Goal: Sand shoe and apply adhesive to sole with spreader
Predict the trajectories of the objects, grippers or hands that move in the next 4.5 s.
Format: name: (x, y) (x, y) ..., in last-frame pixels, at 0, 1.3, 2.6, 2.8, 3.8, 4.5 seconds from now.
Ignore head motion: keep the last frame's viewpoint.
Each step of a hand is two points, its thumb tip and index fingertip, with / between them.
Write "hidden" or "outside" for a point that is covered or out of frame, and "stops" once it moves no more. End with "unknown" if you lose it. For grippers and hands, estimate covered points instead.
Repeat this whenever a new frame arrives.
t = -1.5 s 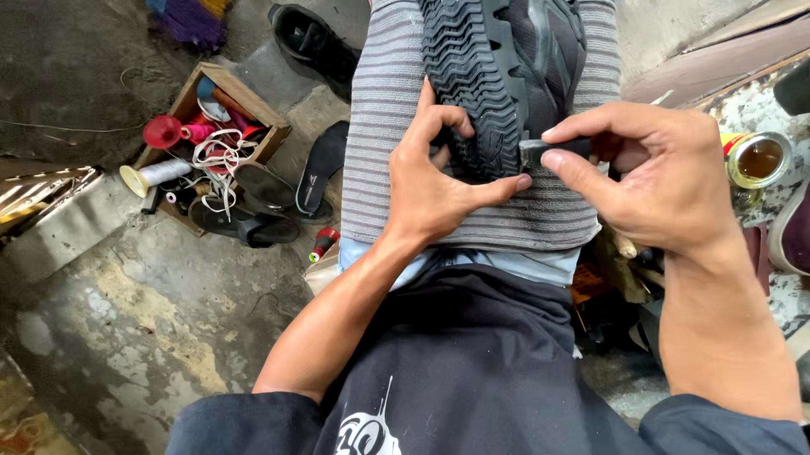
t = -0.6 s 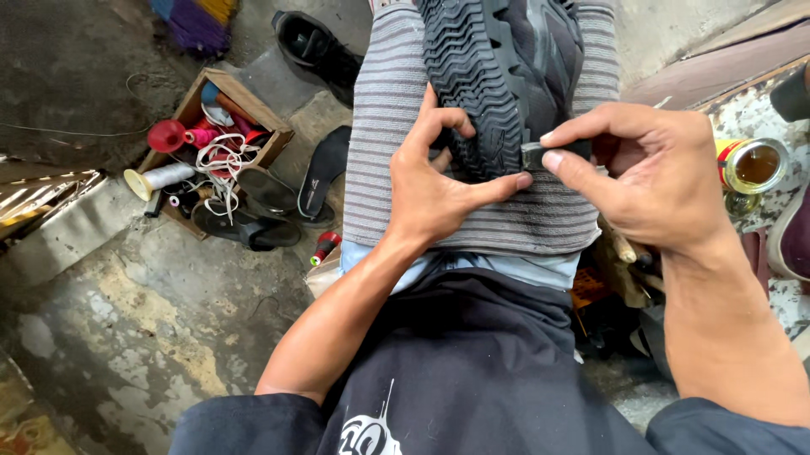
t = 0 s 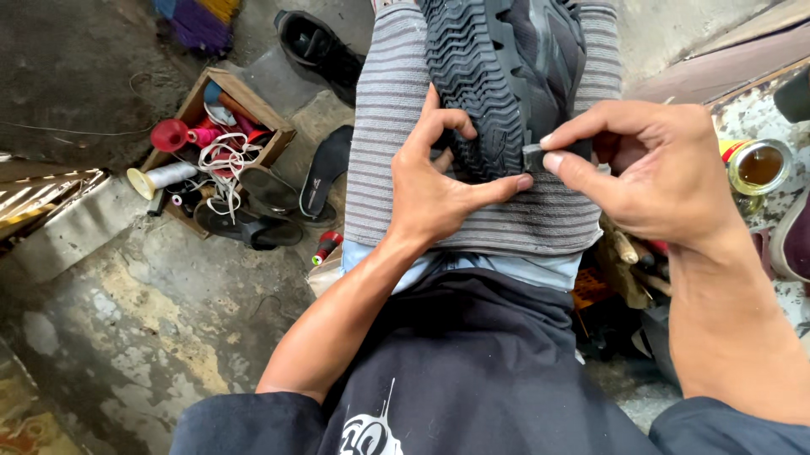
black sneaker: (506, 78) (525, 60) (516, 57) (518, 70) (508, 76) (506, 71)
small black spreader: (554, 154) outside (806, 187) (703, 179) (559, 153) (560, 151)
left hand: (524, 179)/(469, 145) (522, 144)/(474, 140) (502, 152)/(469, 144) (513, 154)/(478, 142) (527, 179)/(472, 147) (524, 177)/(471, 147)
right hand: (548, 154)/(548, 146) outside outside (698, 181)/(734, 164) (549, 156)/(553, 140) (545, 152)/(556, 136)

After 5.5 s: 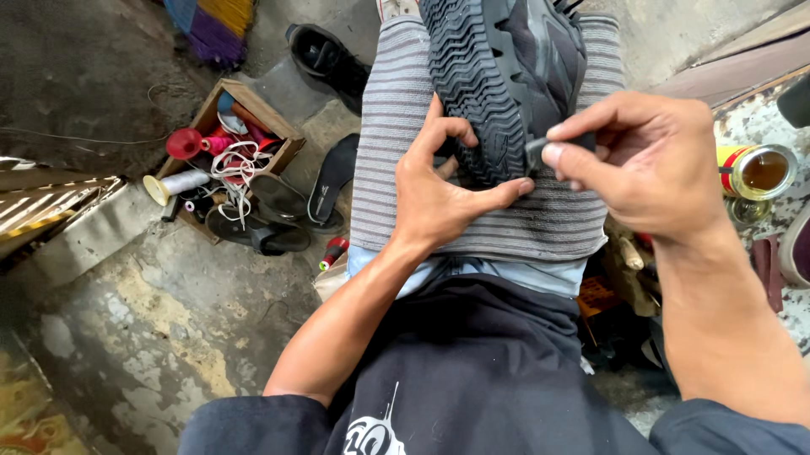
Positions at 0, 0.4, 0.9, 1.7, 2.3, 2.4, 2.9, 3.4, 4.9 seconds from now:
black sneaker: (506, 81) (506, 74) (511, 60) (527, 39) (459, 2) outside outside outside (591, 49)
black sneaker: (328, 63) (328, 63) (328, 63) (328, 63) (328, 63) (328, 63) (328, 63) (328, 63) (294, 48)
small black spreader: (557, 149) (576, 174) outside outside outside outside outside hidden hidden
left hand: (523, 182)/(472, 153) (508, 176)/(458, 148) (384, 315)/(367, 231) (372, 281)/(381, 137) (420, 256)/(412, 131) (425, 248)/(419, 118) (440, 127)/outside (417, 41)/outside (287, 52)/(277, 51)
right hand: (543, 147)/(552, 134) (578, 183)/(574, 163) (662, 80)/outside (584, 163)/outside (709, 183)/outside (687, 193)/outside (588, 84)/outside outside (742, 112)/(730, 91)

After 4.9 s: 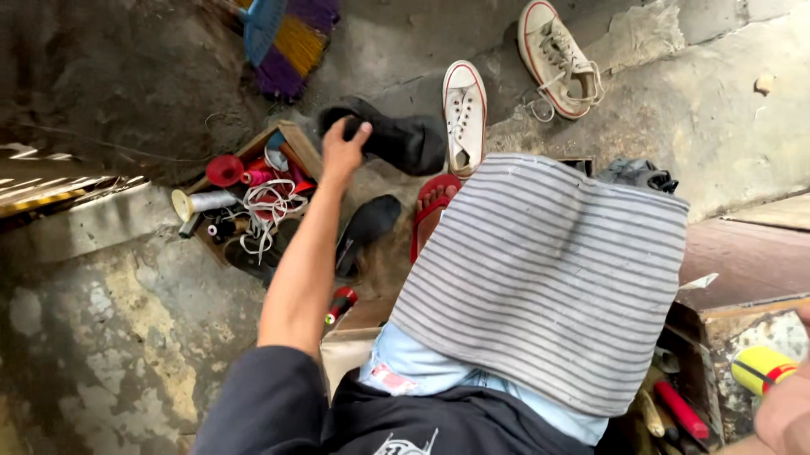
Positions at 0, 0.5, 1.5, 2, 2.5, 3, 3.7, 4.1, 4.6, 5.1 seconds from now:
black sneaker: (386, 139) (533, 194) (750, 377) (770, 381) (797, 339) (726, 325) (635, 392) (631, 350) (636, 323) (618, 320)
small black spreader: hidden (743, 303) outside outside outside outside outside outside outside outside
left hand: (368, 124)/(356, 118) (493, 263)/(440, 272) outside outside outside/(767, 441) (619, 418)/(607, 406) outside/(721, 382) outside/(747, 359) (746, 442)/(756, 322) (725, 410)/(726, 298)
right hand: outside/(806, 310) (723, 434)/(751, 260) outside outside outside outside outside outside (747, 419)/outside (702, 430)/outside

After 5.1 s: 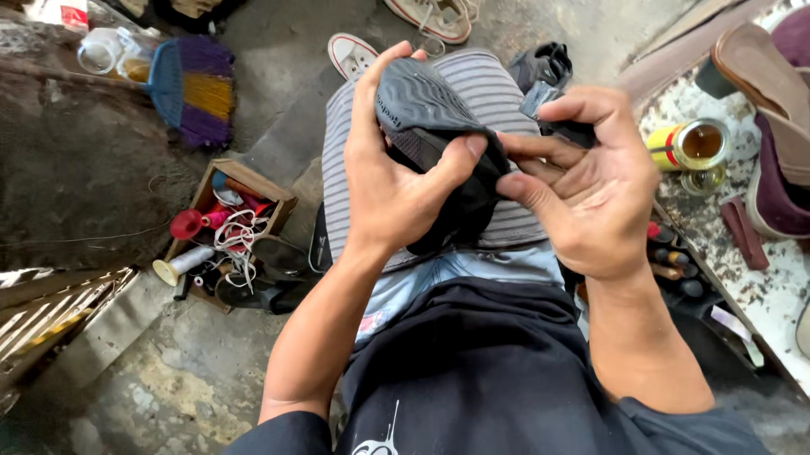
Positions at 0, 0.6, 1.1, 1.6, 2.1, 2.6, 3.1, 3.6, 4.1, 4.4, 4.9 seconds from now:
black sneaker: (440, 145) (464, 136) (476, 143) (455, 155) (462, 157) (479, 157) (474, 147) (491, 174) (455, 198) stops
small black spreader: (557, 114) (705, 216) (705, 221) stops
folded maroon sandpaper: (744, 234) (744, 234) (744, 234) (744, 234) (744, 234) (744, 234) (750, 234) (737, 227) (553, 159) (530, 177) (537, 168)
left hand: (470, 141)/(409, 51) (468, 113)/(427, 28) (487, 110)/(448, 27) (485, 144)/(420, 55) (492, 160)/(426, 63) (520, 167)/(456, 71) (462, 90)/(440, 26) (526, 122)/(457, 55) (518, 229)/(447, 118) (527, 231)/(483, 140) (504, 229)/(460, 139)
right hand: (498, 179)/(548, 119) (700, 211)/(715, 204) (732, 228)/(731, 220) (512, 169)/(520, 154) (521, 176)/(528, 166) (520, 115)/(512, 130) (729, 237)/(767, 242) (750, 258)/(749, 222) (569, 174)/(575, 151) (540, 165)/(536, 142) (556, 168)/(550, 170)

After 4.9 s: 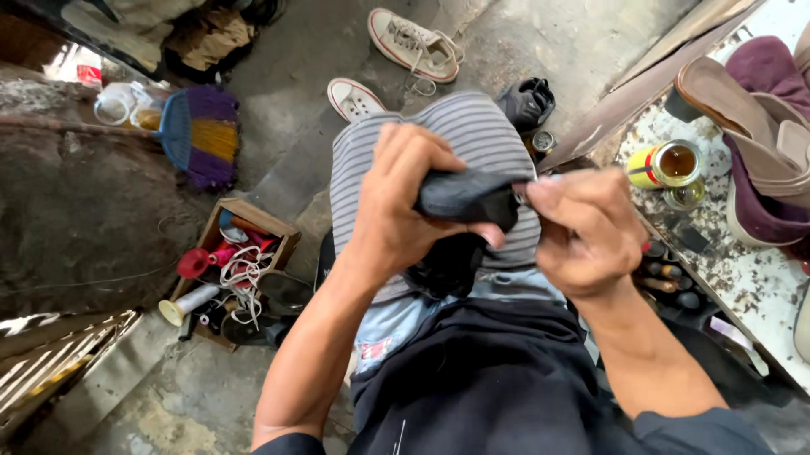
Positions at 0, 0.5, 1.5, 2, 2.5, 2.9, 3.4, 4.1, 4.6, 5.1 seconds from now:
folded maroon sandpaper: (524, 191) (479, 185) (511, 178) (470, 184) (512, 176) (503, 172) (516, 160) (485, 166) (510, 163) (534, 167)
left hand: (499, 245)/(454, 170) (497, 230)/(440, 162) (492, 230)/(439, 162) (486, 222)/(433, 165) (487, 204)/(436, 155) (501, 204)/(454, 150) (512, 200)/(462, 139) (496, 203)/(445, 144) (505, 201)/(452, 144) (485, 198)/(432, 146)
right hand: (540, 190)/(535, 192) (497, 182)/(489, 180) (540, 175)/(515, 175) (491, 170)/(476, 178) (523, 167)/(513, 174) (512, 149)/(493, 165) (527, 144)/(515, 156) (500, 141)/(487, 157) (524, 146)/(512, 159) (545, 153)/(537, 165)

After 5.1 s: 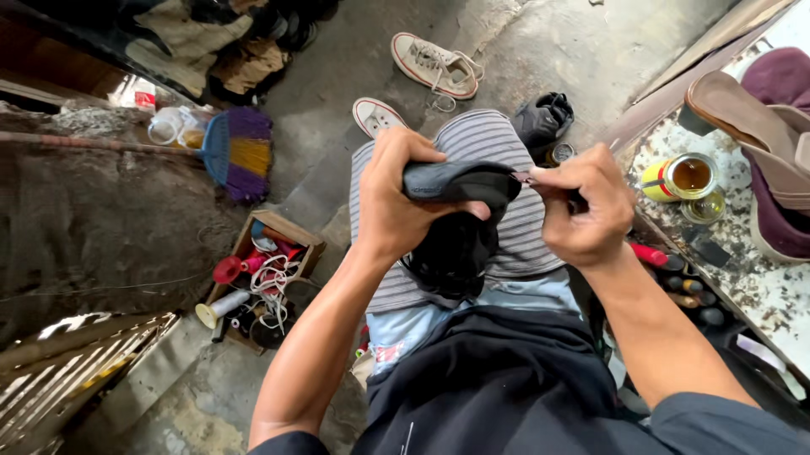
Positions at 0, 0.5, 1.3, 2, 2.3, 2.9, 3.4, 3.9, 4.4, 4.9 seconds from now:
black sneaker: (456, 221) (459, 227) (459, 225) (469, 221) (457, 205) (461, 200) (432, 220) (454, 169) (431, 156) (395, 145)
folded maroon sandpaper: (525, 178) (491, 184) (480, 174) (506, 165) (586, 142) (554, 98) (531, 116) (514, 105) (492, 92) (466, 76)
left hand: (485, 207)/(436, 160) (499, 216)/(453, 166) (494, 204)/(453, 151) (498, 199)/(455, 151) (469, 159)/(415, 134) (472, 215)/(468, 107) (436, 135)/(443, 107) (353, 203)/(382, 173) (353, 249)/(316, 173) (361, 257)/(380, 213)
right hand: (544, 165)/(536, 177) (509, 161)/(498, 173) (485, 174)/(489, 164) (526, 154)/(508, 162) (597, 143)/(580, 127) (487, 148)/(523, 80) (469, 112)/(493, 113) (545, 68)/(523, 76) (540, 64)/(505, 36) (445, 77)/(415, 67)

